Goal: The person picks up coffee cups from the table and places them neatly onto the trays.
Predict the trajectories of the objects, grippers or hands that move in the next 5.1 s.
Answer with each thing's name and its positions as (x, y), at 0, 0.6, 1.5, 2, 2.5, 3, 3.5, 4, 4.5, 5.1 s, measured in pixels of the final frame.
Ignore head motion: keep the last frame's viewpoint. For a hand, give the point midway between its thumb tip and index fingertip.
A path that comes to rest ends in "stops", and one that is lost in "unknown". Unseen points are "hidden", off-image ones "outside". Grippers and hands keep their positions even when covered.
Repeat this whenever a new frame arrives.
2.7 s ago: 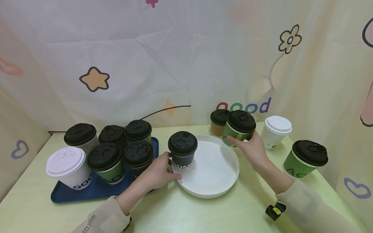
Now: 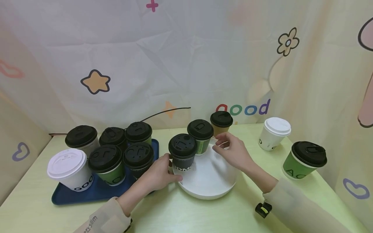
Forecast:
green lettered paper cup with black lid: (304, 161) (304, 161) (304, 161) (303, 158) (303, 157) (289, 147) (256, 143) (229, 146) (225, 144) (224, 141)
right hand: (214, 141) (287, 135) (306, 150) (300, 152) (296, 149) (277, 139) (250, 137) (229, 139) (224, 138) (225, 137)

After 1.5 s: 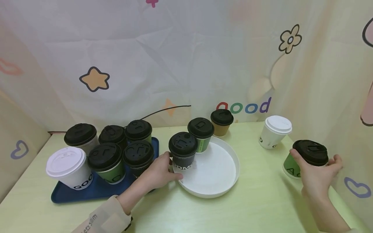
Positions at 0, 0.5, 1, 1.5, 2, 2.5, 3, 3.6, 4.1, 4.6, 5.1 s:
green paper cup with black lid: (200, 134) (200, 134) (200, 134) (200, 134) (200, 134) (200, 134) (200, 134) (200, 134) (200, 134) (194, 134) (188, 137)
green lettered paper cup with black lid: (305, 159) (305, 158) (305, 156) (291, 147) (257, 142) (230, 145) (226, 143) (224, 140) (225, 140) (221, 137) (214, 134)
black lettered paper cup with black lid: (183, 150) (183, 150) (183, 150) (183, 150) (183, 150) (183, 150) (183, 150) (183, 150) (183, 150) (184, 156) (188, 163)
left hand: (181, 164) (181, 163) (181, 163) (181, 164) (181, 163) (181, 163) (180, 163) (181, 164) (181, 163) (177, 165) (172, 158)
right hand: (307, 149) (301, 151) (297, 148) (278, 138) (251, 136) (230, 138) (224, 137) (226, 135) (233, 156) (232, 153) (229, 148)

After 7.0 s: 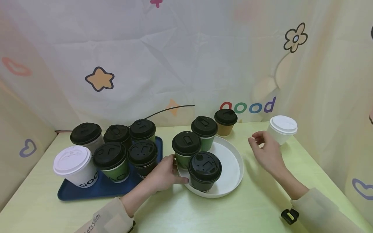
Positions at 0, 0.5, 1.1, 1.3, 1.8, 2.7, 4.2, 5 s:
white paper cup with white lid: (281, 131) (281, 131) (280, 131) (280, 131) (275, 131) (248, 130) (229, 142) (229, 141)
right hand: (248, 135) (279, 126) (280, 123) (278, 123) (273, 122) (246, 124) (228, 135) (235, 139)

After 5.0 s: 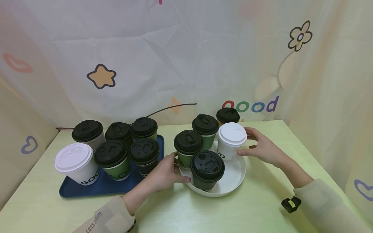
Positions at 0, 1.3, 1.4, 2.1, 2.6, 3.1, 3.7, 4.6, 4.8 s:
brown paper cup with black lid: (228, 117) (228, 117) (226, 117) (233, 119) (244, 126) (256, 137) (269, 142) (250, 160) (248, 159)
right hand: (237, 138) (230, 115) (229, 115) (234, 118) (242, 126) (251, 135) (264, 140) (247, 155) (245, 154)

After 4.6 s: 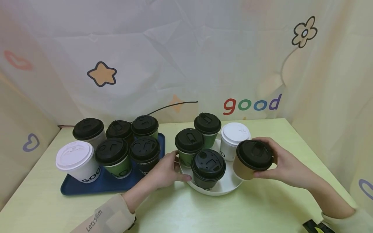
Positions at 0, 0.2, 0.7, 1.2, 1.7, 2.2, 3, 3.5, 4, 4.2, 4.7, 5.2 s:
green paper cup with black lid: (189, 146) (189, 146) (189, 146) (189, 146) (189, 146) (189, 146) (189, 146) (200, 145) (213, 144) (216, 143) (221, 141) (222, 140)
green lettered paper cup with black lid: (207, 129) (207, 129) (207, 129) (207, 129) (207, 129) (207, 129) (207, 129) (219, 128) (230, 128) (233, 127) (238, 125) (240, 125)
white paper cup with white lid: (234, 138) (234, 138) (234, 138) (234, 138) (234, 138) (234, 138) (234, 138) (245, 137) (257, 137) (260, 136) (265, 134) (266, 135)
brown paper cup with black lid: (252, 159) (250, 158) (246, 162) (241, 164) (239, 165) (238, 166) (238, 166) (249, 166) (261, 166) (265, 165) (268, 162) (268, 163)
round white tray: (213, 165) (213, 165) (213, 165) (213, 165) (213, 165) (213, 165) (215, 166) (224, 165) (236, 164) (239, 164) (243, 160) (243, 160)
black lettered paper cup with black lid: (208, 170) (208, 170) (208, 170) (208, 170) (208, 170) (208, 170) (208, 170) (219, 168) (232, 167) (235, 166) (240, 163) (239, 163)
left hand: (189, 163) (188, 162) (189, 163) (189, 163) (189, 163) (189, 164) (190, 162) (198, 162) (210, 160) (213, 159) (216, 156) (214, 154)
right hand: (249, 154) (247, 153) (242, 158) (237, 160) (236, 160) (239, 161) (242, 158) (249, 157) (260, 157) (264, 157) (269, 156) (271, 156)

